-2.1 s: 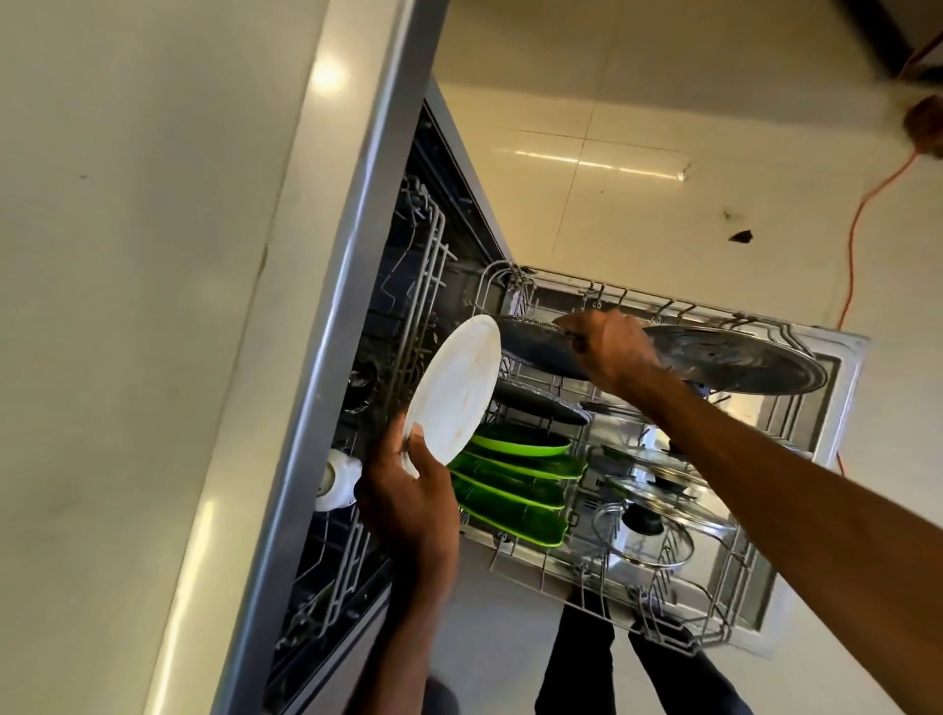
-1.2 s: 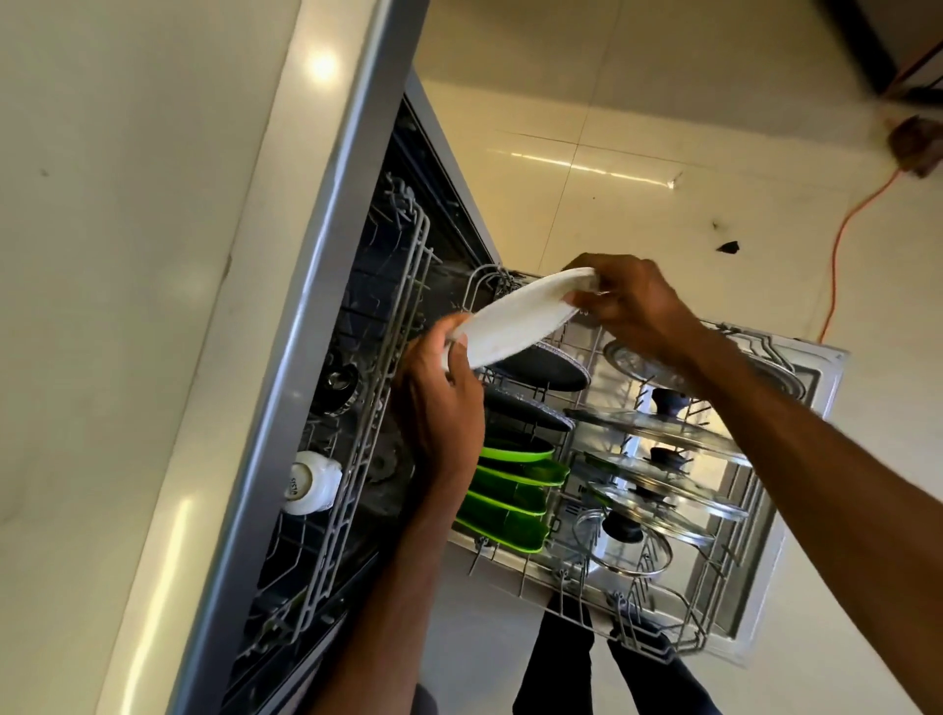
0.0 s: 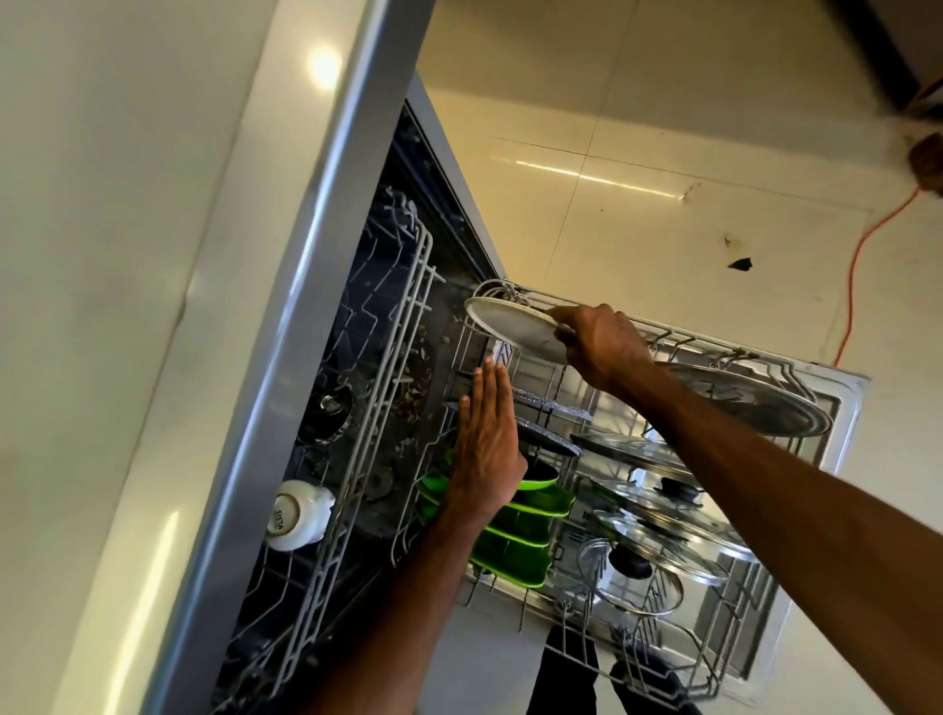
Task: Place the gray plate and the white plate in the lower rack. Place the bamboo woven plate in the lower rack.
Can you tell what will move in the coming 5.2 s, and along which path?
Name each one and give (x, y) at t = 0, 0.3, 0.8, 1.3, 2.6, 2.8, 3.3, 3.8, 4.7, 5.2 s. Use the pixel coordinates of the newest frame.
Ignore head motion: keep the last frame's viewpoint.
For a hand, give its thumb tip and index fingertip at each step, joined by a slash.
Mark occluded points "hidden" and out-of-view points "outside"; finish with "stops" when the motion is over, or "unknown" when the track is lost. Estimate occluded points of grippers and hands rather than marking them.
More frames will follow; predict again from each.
gray speckled plate: (530, 402) (529, 402) (526, 397) (531, 384) (529, 398) stops
white plate: (523, 329) (514, 316) (529, 360) (537, 349) (538, 360) stops
right hand: (561, 333)/(553, 318) (561, 312)/(552, 299) (566, 354)/(556, 342) (594, 344)/(592, 342) unknown

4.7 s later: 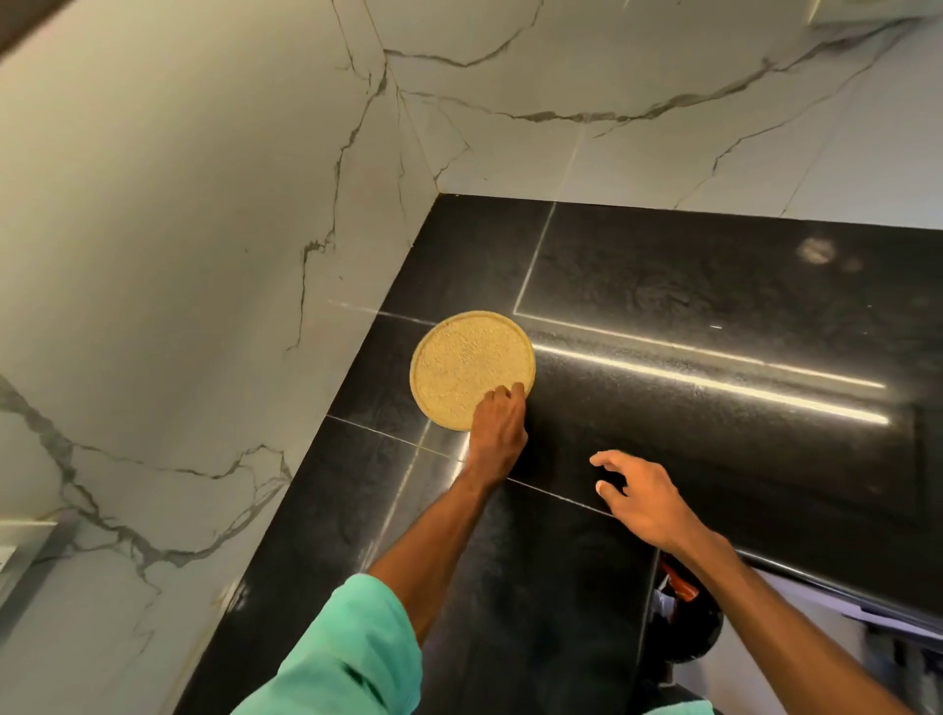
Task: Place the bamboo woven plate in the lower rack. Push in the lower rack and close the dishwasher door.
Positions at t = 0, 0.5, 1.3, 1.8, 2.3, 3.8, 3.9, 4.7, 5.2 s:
bamboo woven plate: (471, 369) (649, 487) outside outside outside outside outside outside outside
left hand: (507, 415)/(514, 400) (721, 564)/(718, 534) outside outside outside outside outside outside unknown
right hand: (602, 486)/(591, 461) (711, 512)/(702, 519) outside outside outside outside outside outside unknown

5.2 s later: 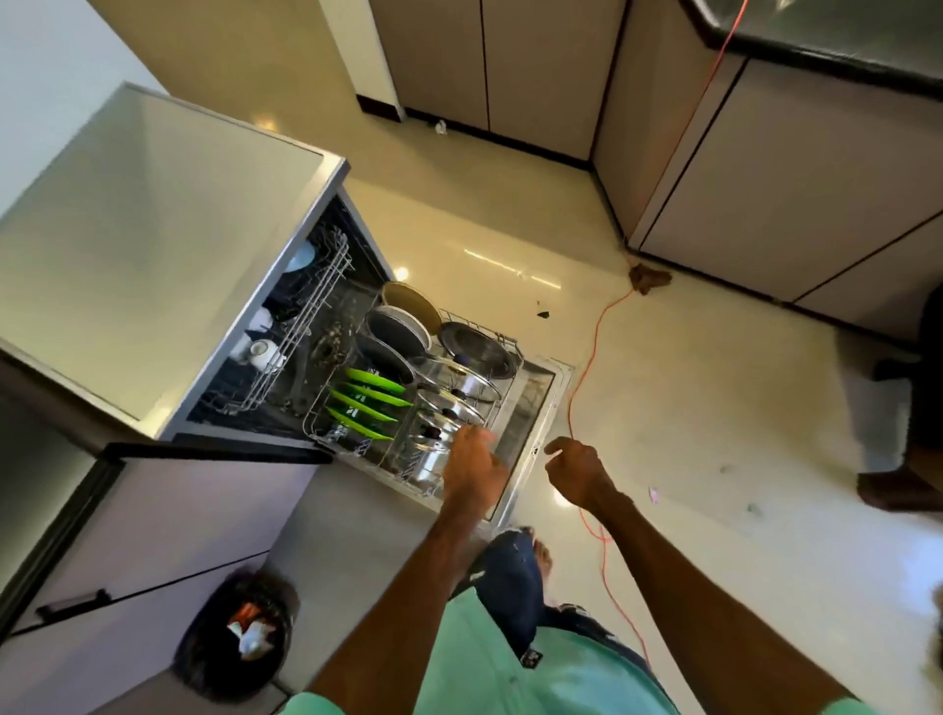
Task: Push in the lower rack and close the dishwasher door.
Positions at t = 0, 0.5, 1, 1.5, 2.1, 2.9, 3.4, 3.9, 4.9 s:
lower wire dish rack: (415, 392) (415, 392) (415, 392) (415, 392) (396, 372) (330, 341) (321, 340) (329, 346) (329, 346)
left hand: (499, 452)/(493, 439) (490, 420)/(484, 414) (489, 416)/(495, 416) (483, 439)/(484, 430) (452, 422)/(454, 417) (381, 378)/(375, 375) (359, 366)/(353, 361) (382, 370)/(376, 367) (532, 475)/(543, 466)
right hand: (555, 466)/(549, 459) (535, 399)/(529, 395) (514, 377)/(510, 377) (504, 389)/(501, 388) (479, 377)/(473, 379) (399, 343)/(396, 340) (366, 341)/(360, 337) (395, 356)/(386, 353) (554, 409)/(554, 427)

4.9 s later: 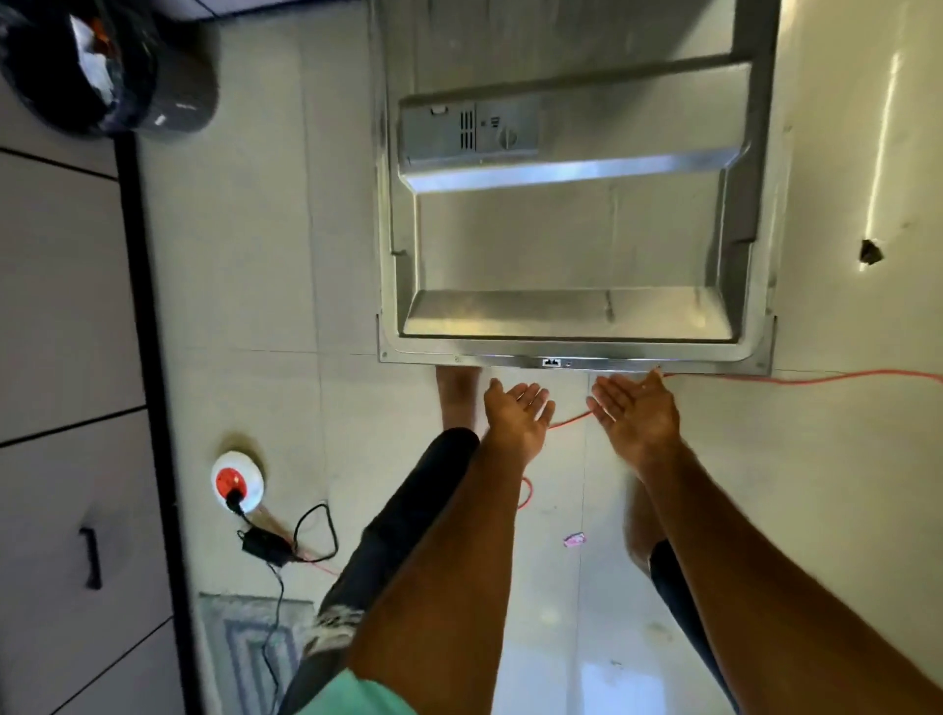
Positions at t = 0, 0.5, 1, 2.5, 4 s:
steel dishwasher door: (575, 162) (579, 183) (582, 75) outside outside
left hand: (497, 382)/(528, 390) (494, 368)/(517, 361) (444, 336)/(476, 315) unknown
right hand: (651, 375)/(613, 383) (637, 372)/(608, 360) (701, 346)/(659, 323) unknown

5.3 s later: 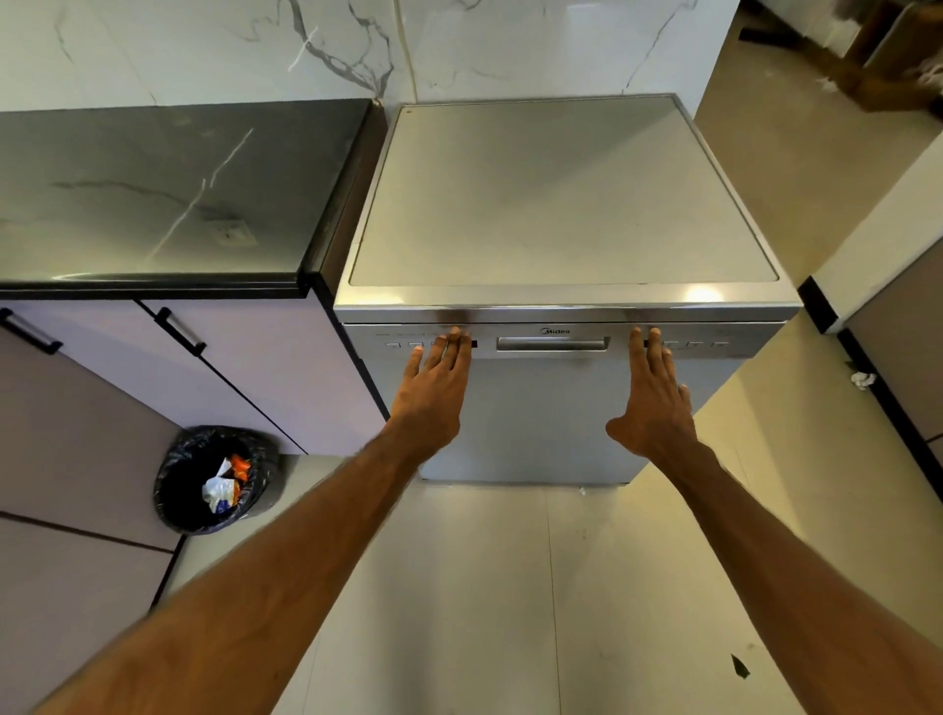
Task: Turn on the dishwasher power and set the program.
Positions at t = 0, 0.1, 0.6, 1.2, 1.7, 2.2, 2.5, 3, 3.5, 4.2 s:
steel dishwasher door: (545, 395) (542, 400) (522, 396) stops
left hand: (443, 404)/(462, 331) (443, 399)/(461, 328) (358, 243)/(384, 232) (355, 82)/(373, 89) (361, 27)/(379, 12) (311, 18)/(324, 16) (317, 10)/(333, 6) outside outside outside
right hand: (606, 424)/(641, 336) (605, 424)/(632, 342) (501, 262)/(509, 189) (496, 91)/(508, 47) (484, 70)/(493, 40) (418, 86)/(427, 69) (423, 83)/(433, 68) (422, 75)/(429, 60) (416, 67)/(420, 54) (390, 52)/(396, 38)

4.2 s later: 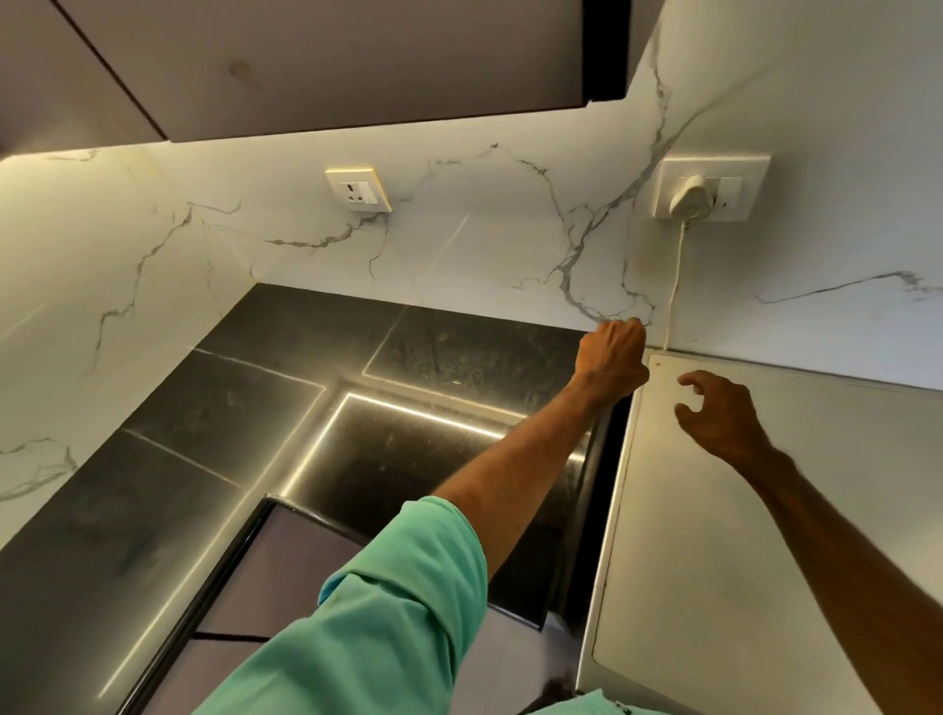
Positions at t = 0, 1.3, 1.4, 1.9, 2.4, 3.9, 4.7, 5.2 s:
left hand: (630, 361)/(631, 343) (644, 206)/(699, 131) (647, 210)/(698, 132) (648, 210)/(700, 132) (655, 209)/(707, 127) (689, 568)/(718, 500) outside/(652, 687) outside/(661, 694)
right hand: (677, 413)/(685, 385) (718, 294)/(734, 199) (719, 293)/(734, 200) (720, 287)/(732, 203) (728, 274)/(741, 207) (797, 630)/(813, 578) outside outside

